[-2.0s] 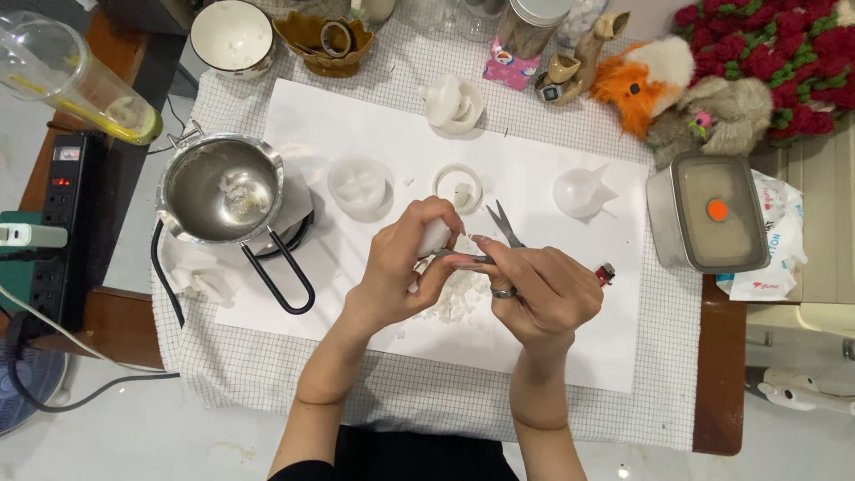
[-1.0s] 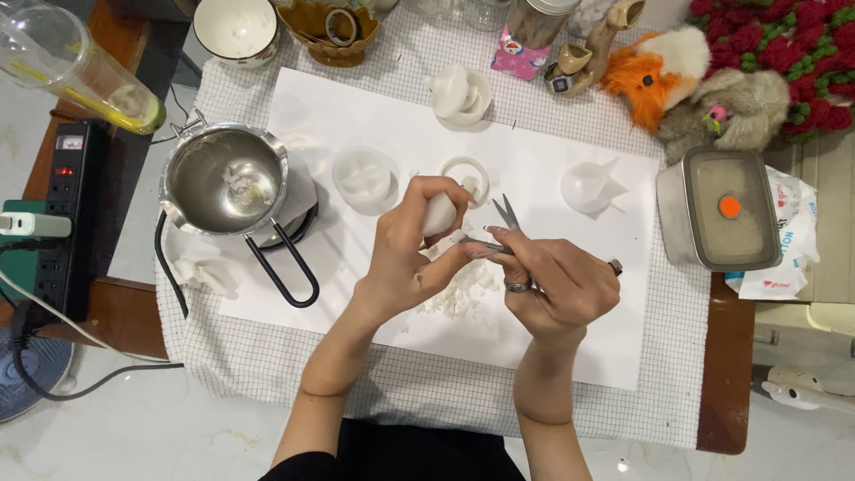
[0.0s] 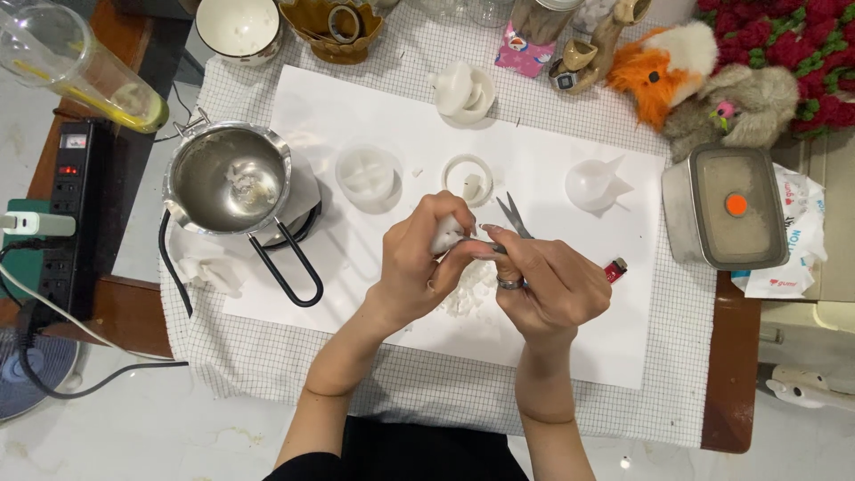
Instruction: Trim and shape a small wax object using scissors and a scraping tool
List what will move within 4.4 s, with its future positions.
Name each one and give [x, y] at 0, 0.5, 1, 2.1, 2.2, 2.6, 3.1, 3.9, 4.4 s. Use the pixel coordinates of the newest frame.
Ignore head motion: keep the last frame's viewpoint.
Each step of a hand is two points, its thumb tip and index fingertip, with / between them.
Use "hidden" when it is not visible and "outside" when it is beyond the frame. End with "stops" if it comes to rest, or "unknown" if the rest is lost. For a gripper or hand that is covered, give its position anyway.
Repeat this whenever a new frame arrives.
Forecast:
small white wax piece: [448, 234] [455, 216] [448, 229] [451, 219] [450, 222] [445, 230] [454, 201] [439, 203] [446, 212]
left hand: [486, 243]/[463, 225] [488, 235]/[478, 173] [490, 247]/[470, 222] [479, 231]/[470, 206] [485, 233]/[470, 210] [486, 226]/[466, 223] [482, 217]/[473, 183] [488, 230]/[459, 185] [484, 233]/[468, 193]

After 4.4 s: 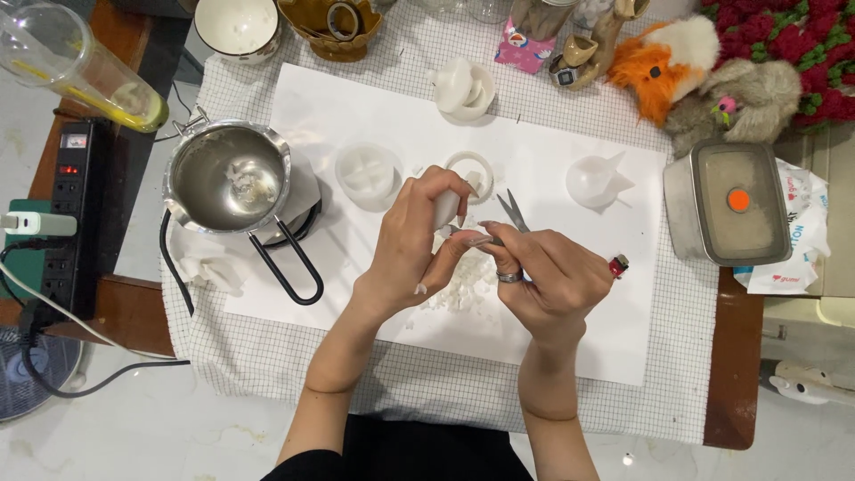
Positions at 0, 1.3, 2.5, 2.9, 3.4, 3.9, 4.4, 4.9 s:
small white wax piece: [445, 208] [449, 211] [445, 202] [452, 209] [450, 219] [453, 208] [454, 227] [450, 242]
left hand: [483, 229]/[467, 189] [490, 231]/[474, 194] [482, 223]/[453, 134] [496, 232]/[486, 171] [491, 233]/[475, 198] [505, 244]/[476, 186] [491, 254]/[475, 201] [493, 243]/[476, 221]

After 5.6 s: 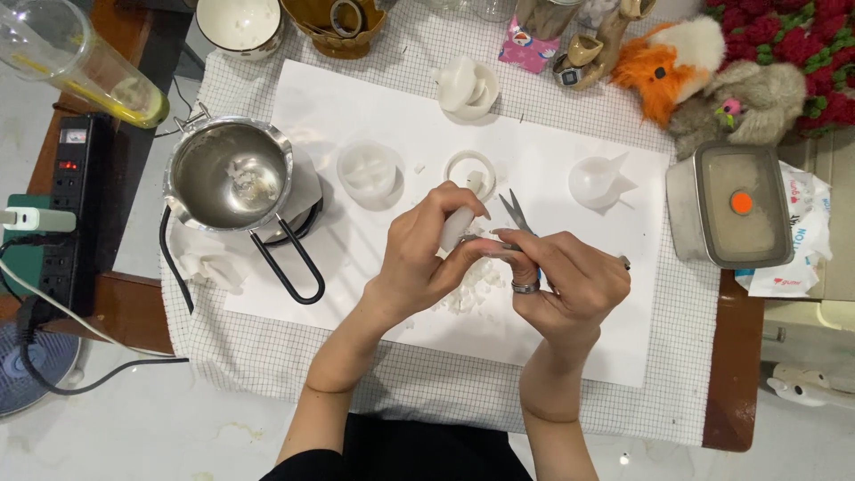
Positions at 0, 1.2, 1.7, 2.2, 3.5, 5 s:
small white wax piece: [456, 228] [471, 170] [478, 182] [474, 202] [477, 244] [469, 260]
thin metal scraping tool: [508, 246] [545, 217] [552, 201] [550, 234] [509, 255] [513, 252]
left hand: [501, 239]/[478, 211] [454, 167]/[461, 129] [492, 210]/[478, 150] [477, 218]/[488, 148] [515, 259]/[505, 215] [507, 251]/[499, 250]
right hand: [505, 240]/[504, 236] [560, 227]/[549, 208] [568, 217]/[557, 192] [544, 232]/[539, 229] [504, 250]/[506, 250] [509, 250]/[511, 252]

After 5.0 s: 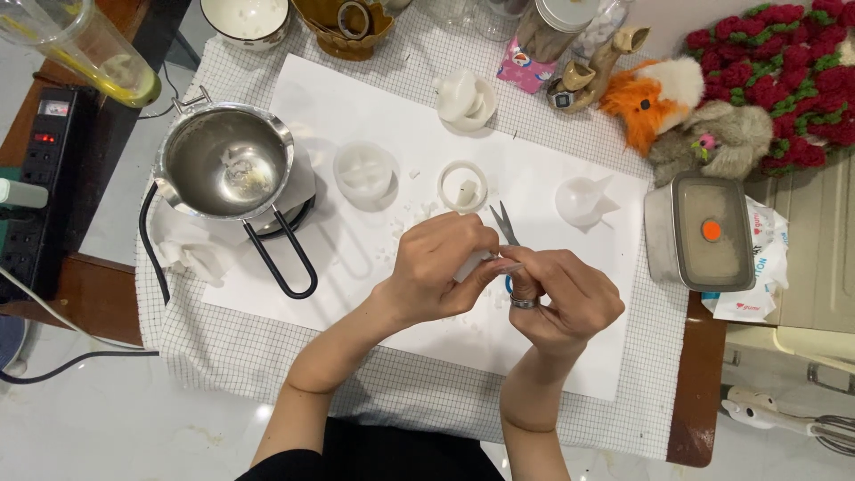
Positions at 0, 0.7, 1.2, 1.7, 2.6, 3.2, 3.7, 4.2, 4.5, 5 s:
small white wax piece: [470, 265] [464, 215] [476, 240] [468, 252] [447, 237] [451, 227] [469, 193] [474, 227] [475, 241] [475, 248]
thin metal scraping tool: [512, 261] [504, 246] [503, 261] [506, 261] [501, 237] [506, 228] [534, 234] [501, 260] [506, 268] [507, 270]
left hand: [508, 259]/[499, 257] [513, 256]/[489, 193] [509, 264]/[506, 225] [511, 267]/[496, 246] [491, 219]/[463, 240] [501, 209]/[489, 217] [505, 232]/[495, 162] [506, 264]/[501, 213] [505, 270]/[499, 234] [513, 276]/[499, 239]
right hand: [509, 257]/[509, 260] [497, 242]/[497, 245] [500, 253]/[498, 257] [500, 256]/[500, 253] [502, 231]/[501, 236] [501, 221]/[506, 224] [536, 226]/[535, 217] [505, 259]/[501, 254] [499, 265]/[499, 260] [509, 269]/[513, 264]

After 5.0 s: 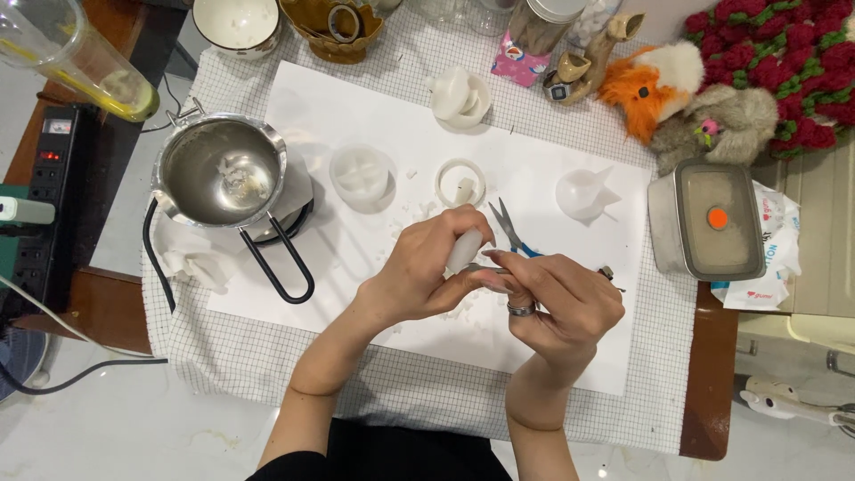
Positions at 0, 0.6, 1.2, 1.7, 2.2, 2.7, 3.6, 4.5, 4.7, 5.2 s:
small white wax piece: [464, 250] [459, 256] [450, 267] [440, 259] [468, 228] [465, 246] [455, 221] [453, 254] [449, 261] [458, 231]
thin metal scraping tool: [498, 270] [500, 269] [501, 267] [500, 255] [496, 264] [497, 262] [490, 250] [496, 254] stops
left hand: [502, 277]/[487, 240] [496, 273]/[479, 246] [492, 265]/[474, 260] [490, 244]/[462, 258] [505, 262]/[502, 188] [504, 269]/[491, 246] [495, 238]/[483, 199] [498, 259]/[474, 246] [492, 253]/[469, 254] [495, 255]/[480, 216]
right hand: [500, 270]/[504, 263] [493, 265]/[496, 262] [494, 264]/[496, 256] [495, 250]/[495, 242] [488, 258]/[492, 251] [501, 256]/[498, 253] [484, 245]/[484, 244] [490, 252]/[496, 244] [488, 248]/[494, 240] [493, 256]/[496, 251]

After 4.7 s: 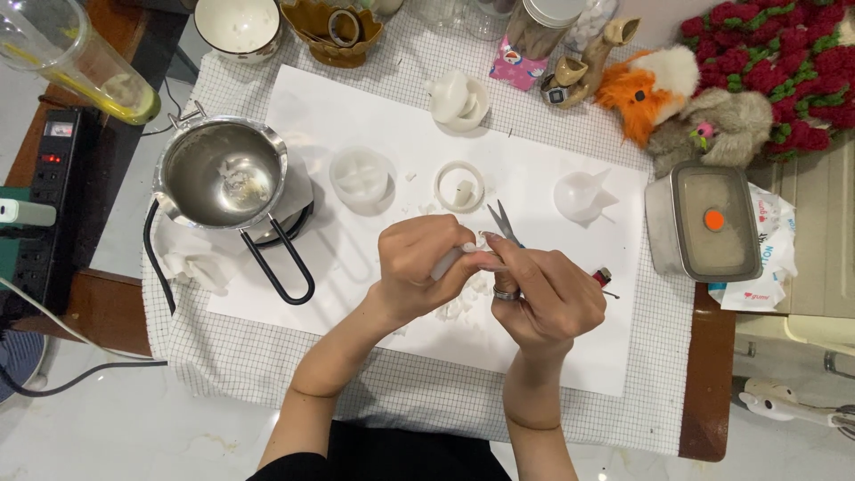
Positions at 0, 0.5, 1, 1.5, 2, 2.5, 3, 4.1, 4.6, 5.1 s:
small white wax piece: [448, 262] [457, 232] [452, 259] [454, 224] [462, 222] [462, 238] [460, 242] [461, 249] [454, 259] [445, 262]
thin metal scraping tool: [496, 254] [493, 257] [500, 258] [517, 239] [507, 249] [505, 260] [502, 261] [500, 267] [501, 269] [495, 263]
left hand: [490, 254]/[467, 255] [493, 256]/[479, 217] [495, 258]/[479, 248] [441, 240]/[486, 212] [458, 246]/[488, 194] [496, 256]/[484, 224] [492, 259]/[477, 233] [500, 273]/[483, 234] [493, 270]/[479, 253] [488, 261]/[471, 259]
right hand: [486, 249]/[492, 241] [491, 257]/[494, 252] [497, 254]/[498, 248] [522, 237]/[521, 232] [509, 244]/[509, 237] [506, 251]/[503, 245] [504, 256]/[504, 248] [497, 268]/[501, 260] [501, 266]/[499, 261] [488, 259]/[492, 254]

